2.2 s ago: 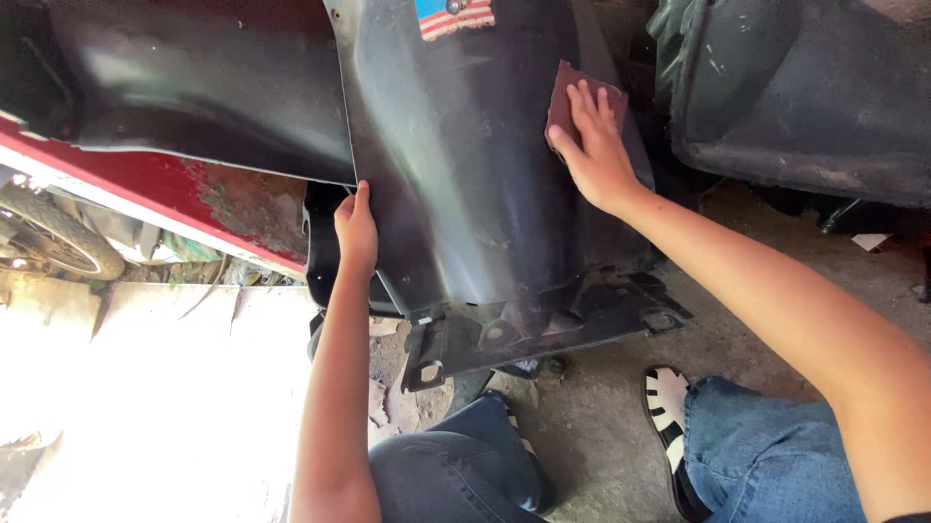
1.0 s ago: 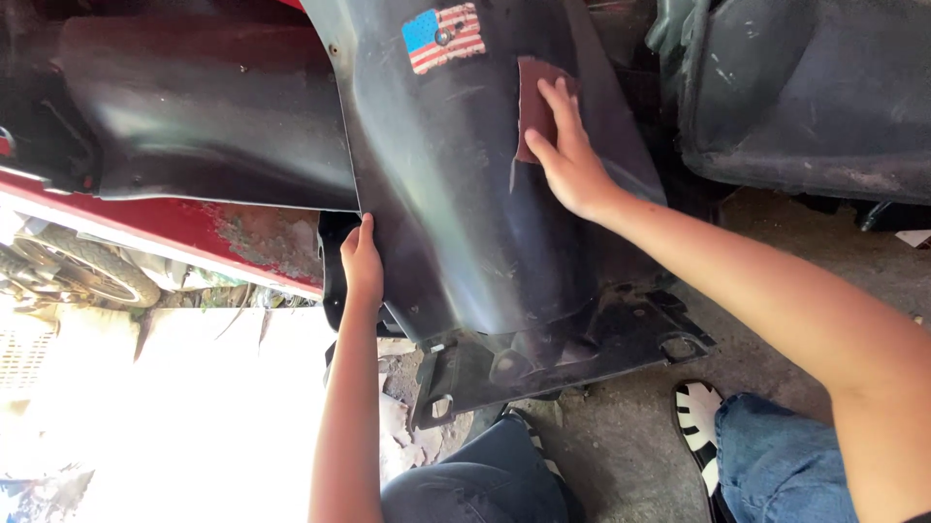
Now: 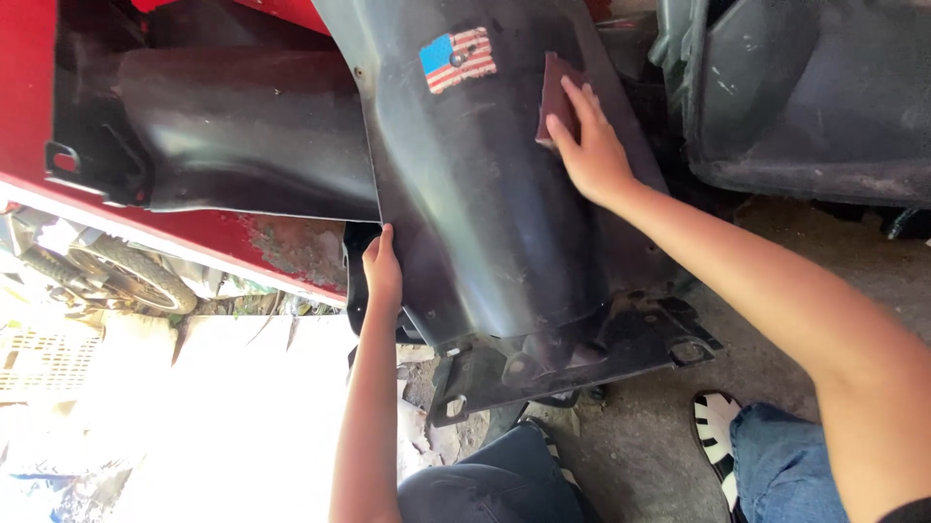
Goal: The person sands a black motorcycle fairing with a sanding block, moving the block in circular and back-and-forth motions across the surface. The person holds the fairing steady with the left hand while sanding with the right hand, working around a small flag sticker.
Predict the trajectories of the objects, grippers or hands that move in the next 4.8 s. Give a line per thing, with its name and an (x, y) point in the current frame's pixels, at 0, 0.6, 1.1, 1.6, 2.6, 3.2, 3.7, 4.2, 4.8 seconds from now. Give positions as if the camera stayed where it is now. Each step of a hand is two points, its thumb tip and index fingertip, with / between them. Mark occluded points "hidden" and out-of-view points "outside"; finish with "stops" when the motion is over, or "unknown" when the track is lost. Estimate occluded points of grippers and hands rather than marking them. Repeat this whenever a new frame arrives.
reddish-brown sandpaper sheet: (563, 103) (516, 208) (554, 232) (576, 266) (535, 221) (498, 275) (489, 302) (465, 290) (425, 252)
left hand: (385, 227)/(401, 243) (382, 230)/(397, 251) (383, 229)/(399, 238) (384, 226)/(399, 246) (384, 227)/(395, 253) (380, 227)/(396, 247) (372, 226)/(395, 242) (364, 228)/(396, 224) (361, 223)/(396, 225)
right hand: (541, 133)/(554, 86) (517, 247)/(514, 188) (554, 263)/(562, 206) (561, 303)/(584, 239) (528, 266)/(514, 211) (485, 320)/(467, 275) (484, 345)/(463, 302) (469, 323)/(444, 285) (432, 292)/(401, 249)

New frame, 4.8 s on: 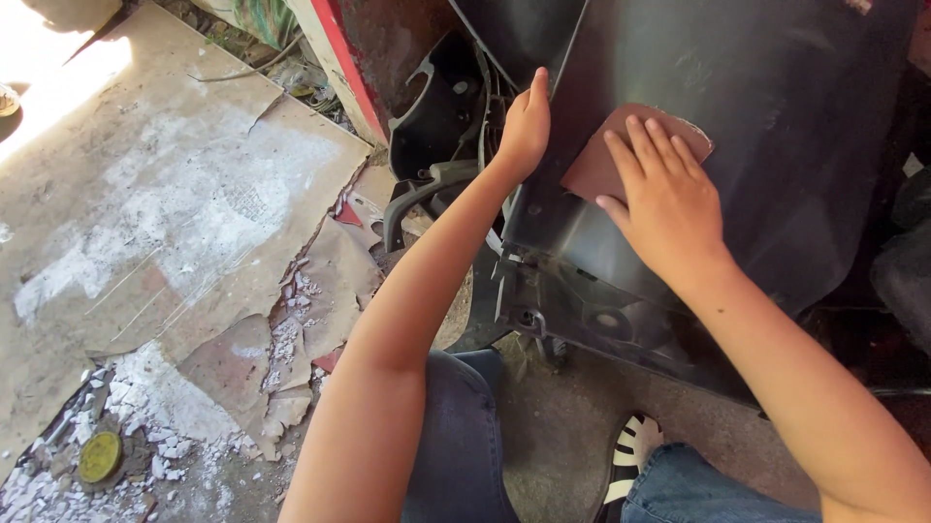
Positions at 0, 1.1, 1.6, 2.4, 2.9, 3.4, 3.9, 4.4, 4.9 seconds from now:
reddish-brown sandpaper sheet: (634, 157) (533, 236) (537, 202) (549, 169) (551, 161) (551, 157) (565, 121) (563, 133) (630, 95)
left hand: (539, 69)/(555, 102) (550, 74)/(557, 87) (551, 74)/(562, 98) (547, 86)/(546, 106) (495, 49)/(546, 105) (490, 48)/(546, 102) (496, 86)/(529, 117) (523, 186)/(520, 188) (522, 190)/(515, 195)
right hand: (599, 200)/(612, 133) (540, 273)/(522, 214) (566, 220)/(537, 181) (509, 229)/(576, 134) (541, 229)/(578, 122) (527, 207)/(541, 130) (540, 147)/(553, 93) (539, 157)/(551, 103) (607, 127)/(656, 68)

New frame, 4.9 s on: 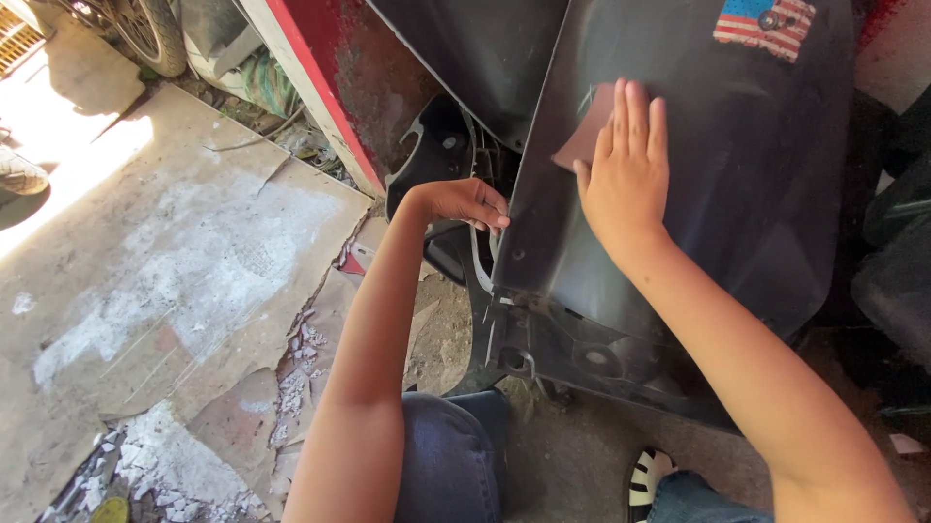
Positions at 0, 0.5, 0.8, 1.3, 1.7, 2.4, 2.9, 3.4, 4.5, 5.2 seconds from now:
reddish-brown sandpaper sheet: (599, 134) (625, 150) (644, 120) (659, 113) (675, 94) (608, 191) (670, 193) (715, 167) (846, 148) (818, 119)
left hand: (507, 224)/(501, 229) (539, 151)/(531, 162) (530, 133)/(512, 141) (531, 121)/(518, 124) (546, 123)/(532, 122) (538, 120)/(538, 138) (541, 119)/(534, 135) (546, 120)/(534, 139) (560, 119)/(546, 136) (561, 121)/(549, 140)
right hand: (581, 163)/(620, 109) (586, 202)/(593, 138) (603, 169)/(620, 117) (633, 154)/(627, 117) (648, 133)/(643, 97) (612, 210)/(601, 179) (665, 219)/(656, 182) (702, 208)/(693, 168) (814, 178)/(862, 143) (806, 145)/(860, 109)

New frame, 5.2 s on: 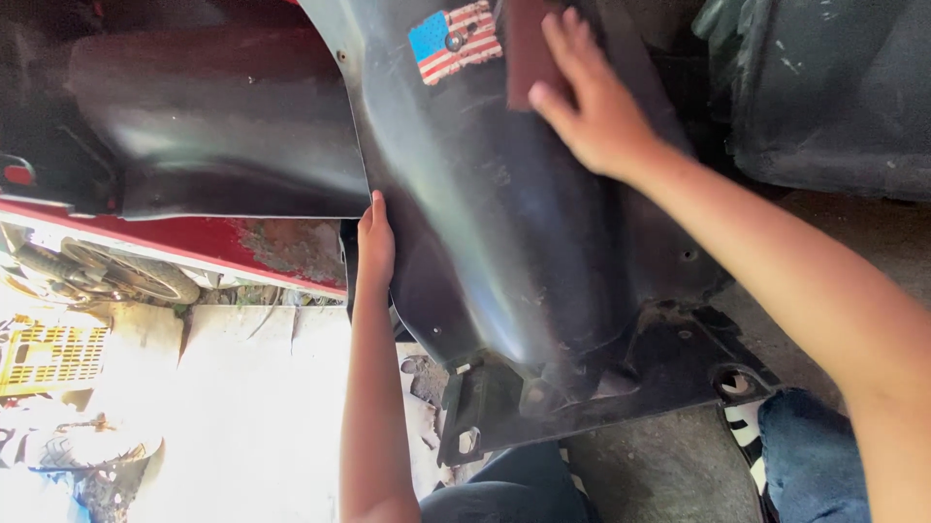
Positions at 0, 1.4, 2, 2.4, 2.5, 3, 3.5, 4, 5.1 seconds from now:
reddish-brown sandpaper sheet: (537, 54) (540, 7) (466, 53) (446, 44) (439, 112) (435, 165) (405, 166) (387, 176) (384, 175)
left hand: (376, 193)/(393, 200) (376, 200)/(389, 209) (374, 199)/(390, 210) (372, 199)/(385, 208) (371, 198)/(381, 205) (373, 198)/(381, 209) (360, 198)/(386, 208) (352, 202)/(387, 207) (354, 206)/(350, 201)
right hand: (544, 84)/(565, 15) (545, 3)/outside (478, 82)/(459, 35) (448, 86)/(428, 38) (444, 142)/(417, 103) (448, 171)/(413, 142) (415, 177)/(385, 158) (395, 191)/(364, 169) (408, 199)/(380, 178)

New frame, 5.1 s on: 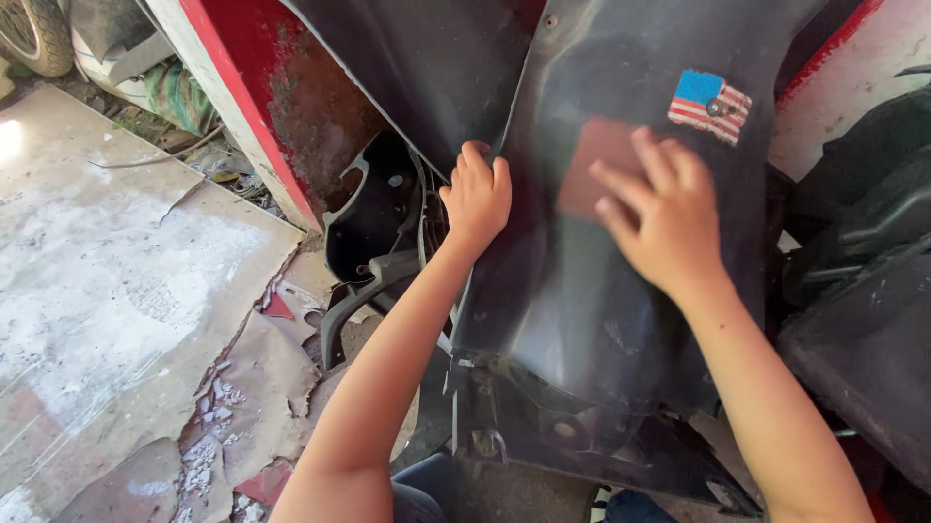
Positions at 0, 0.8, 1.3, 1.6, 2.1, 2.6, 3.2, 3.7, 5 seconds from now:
reddish-brown sandpaper sheet: (607, 171) (630, 181) (610, 128) (628, 162) (594, 141) (565, 174) (526, 224) (537, 137) (531, 217)
left hand: (497, 163)/(484, 154) (628, 221)/(621, 164) (621, 178)/(611, 123) (627, 198)/(618, 143) (599, 185)/(586, 134) (611, 228)/(556, 162) (575, 307)/(523, 204) (583, 189)/(534, 123) (600, 306)/(533, 209)
right hand: (603, 205)/(603, 171) (687, 184)/(690, 158) (684, 183)/(699, 144) (675, 192)/(702, 138) (671, 185)/(691, 146) (670, 184)/(685, 146) (672, 186)/(685, 152) (650, 194)/(688, 140) (635, 197)/(676, 144)

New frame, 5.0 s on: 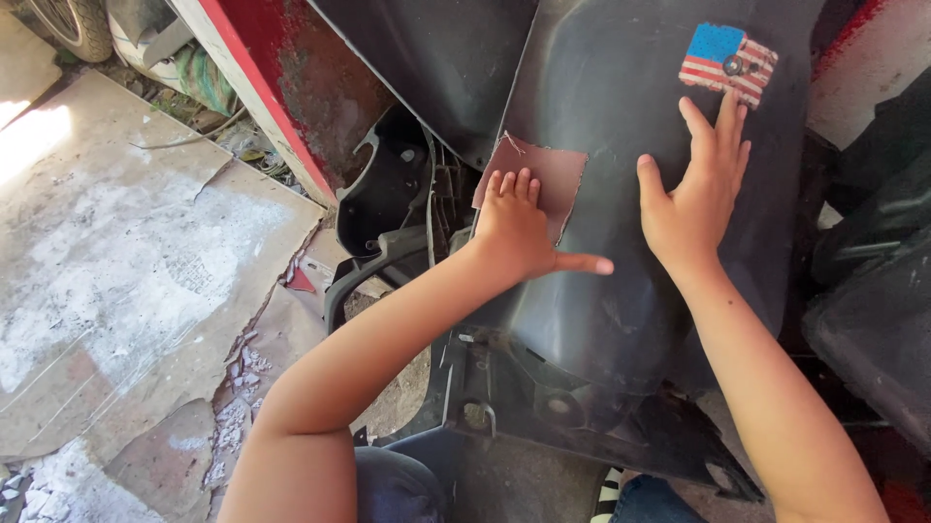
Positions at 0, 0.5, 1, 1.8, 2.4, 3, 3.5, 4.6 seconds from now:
reddish-brown sandpaper sheet: (531, 186) (547, 88) (656, 89) (718, 81) (781, 79) (773, 110) (788, 52) (770, 31)
left hand: (600, 278)/(536, 178) (609, 129)/(546, 71) (664, 111)/(649, 48) (537, 118)/(530, 76) (539, 115)/(530, 86) (545, 112)/(535, 91) (548, 116)/(536, 92) (541, 108)/(514, 77)
right hand: (641, 163)/(686, 102) (644, 163)/(699, 99) (614, 161)/(647, 103) (677, 95)/(733, 57) (766, 87)/(808, 53) (781, 113)/(809, 89) (790, 78)/(819, 52) (732, 50)/outside

